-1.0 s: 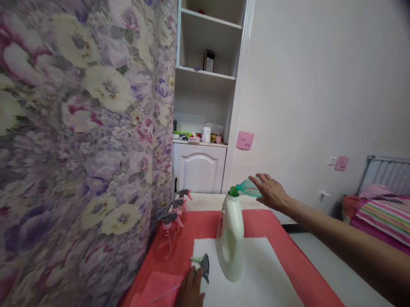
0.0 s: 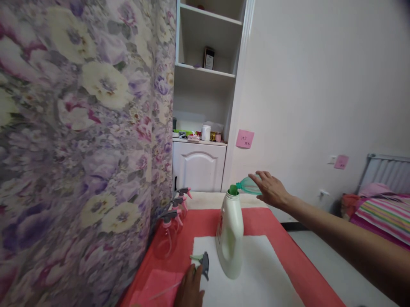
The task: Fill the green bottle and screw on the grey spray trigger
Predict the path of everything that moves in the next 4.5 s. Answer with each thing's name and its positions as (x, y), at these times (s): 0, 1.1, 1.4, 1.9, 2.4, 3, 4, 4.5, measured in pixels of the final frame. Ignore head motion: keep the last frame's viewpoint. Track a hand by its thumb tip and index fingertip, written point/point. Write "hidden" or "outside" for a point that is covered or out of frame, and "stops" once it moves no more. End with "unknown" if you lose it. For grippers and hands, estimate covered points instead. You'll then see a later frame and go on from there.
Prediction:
translucent green bottle: (251, 185) (251, 185) (251, 184) (251, 184) (250, 184) (248, 182) (242, 183) (243, 184)
left hand: (193, 292)/(199, 268) (194, 292)/(201, 269) (194, 291)/(200, 269) (195, 291)/(201, 268) (194, 291)/(199, 268) (195, 290)/(201, 269) (195, 291)/(201, 269) (196, 283)/(200, 266)
right hand: (261, 193)/(249, 176) (261, 192)/(248, 175) (262, 192)/(248, 175) (262, 190)/(247, 174) (261, 189)/(246, 174) (259, 181)/(244, 173) (247, 184)/(235, 178) (248, 185)/(235, 180)

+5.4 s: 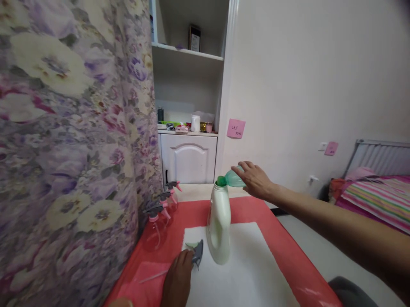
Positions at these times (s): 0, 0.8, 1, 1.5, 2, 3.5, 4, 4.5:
translucent green bottle: (236, 178) (260, 277) (261, 280) (263, 281) (268, 278) (280, 285) (279, 289) (279, 288)
grey spray trigger: (197, 252) (197, 222) (209, 218) (232, 217) (258, 240) (259, 240) (264, 240) (260, 238)
left hand: (184, 265)/(193, 255) (207, 235)/(200, 229) (219, 229)/(210, 221) (243, 229)/(233, 223) (270, 251)/(258, 241) (271, 249)/(263, 244) (274, 248)/(271, 244) (272, 246)/(267, 244)
right hand: (246, 185)/(232, 169) outside/(253, 254) outside/(253, 257) outside/(257, 257) outside/(263, 255) (296, 288)/(271, 274) (283, 279)/(268, 277) (292, 290)/(270, 274)

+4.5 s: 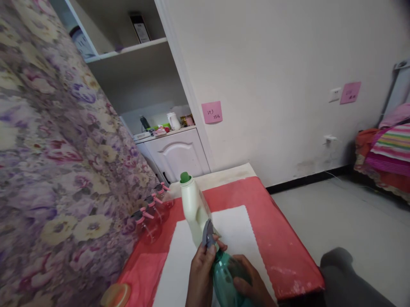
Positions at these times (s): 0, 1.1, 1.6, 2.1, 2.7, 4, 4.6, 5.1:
translucent green bottle: (229, 280) (224, 271) (225, 272) (224, 274) (225, 275) (227, 273) (229, 267) (228, 272)
grey spray trigger: (209, 235) (198, 233) (195, 240) (192, 238) (193, 240) (199, 237) (195, 237) (198, 236)
left hand: (213, 244)/(218, 239) (203, 244)/(206, 237) (203, 246)/(205, 241) (200, 247)/(205, 241) (200, 246)/(204, 240) (203, 246)/(209, 239) (203, 245)/(203, 234) (205, 244)/(206, 234)
right hand: (237, 283)/(229, 265) (240, 270)/(225, 262) (241, 255)/(222, 264) (240, 278)/(228, 265) (238, 284)/(228, 260) (241, 267)/(229, 261) (233, 285)/(242, 253) (239, 276)/(235, 258)

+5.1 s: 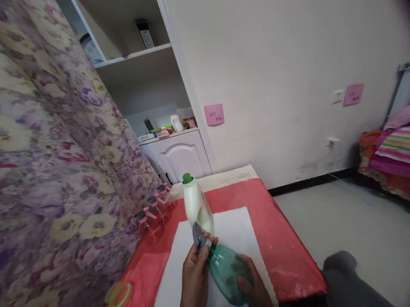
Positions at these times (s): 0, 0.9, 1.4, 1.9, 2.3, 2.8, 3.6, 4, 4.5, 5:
left hand: (207, 244)/(207, 234) (203, 247)/(205, 239) (207, 247)/(210, 240) (202, 248)/(205, 240) (204, 248)/(205, 239) (205, 246)/(207, 239) (204, 241)/(208, 234) (206, 242)/(211, 237) (204, 242)/(207, 240) (209, 246)/(213, 241)
right hand: (240, 276)/(236, 259) (236, 301)/(232, 258) (238, 253)/(219, 262) (245, 283)/(229, 269) (241, 254)/(221, 265) (243, 254)/(223, 275) (241, 261)/(223, 272) unknown

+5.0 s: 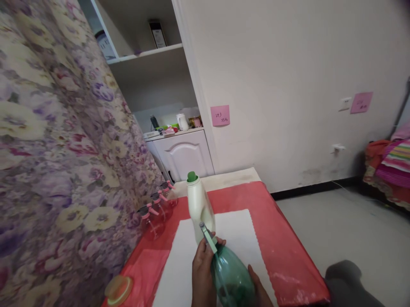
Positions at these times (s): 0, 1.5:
translucent green bottle: (231, 278) (223, 282)
left hand: (213, 245)/(216, 240) (221, 269)/(212, 244)
right hand: (242, 264)/(225, 274) (241, 294)/(227, 269)

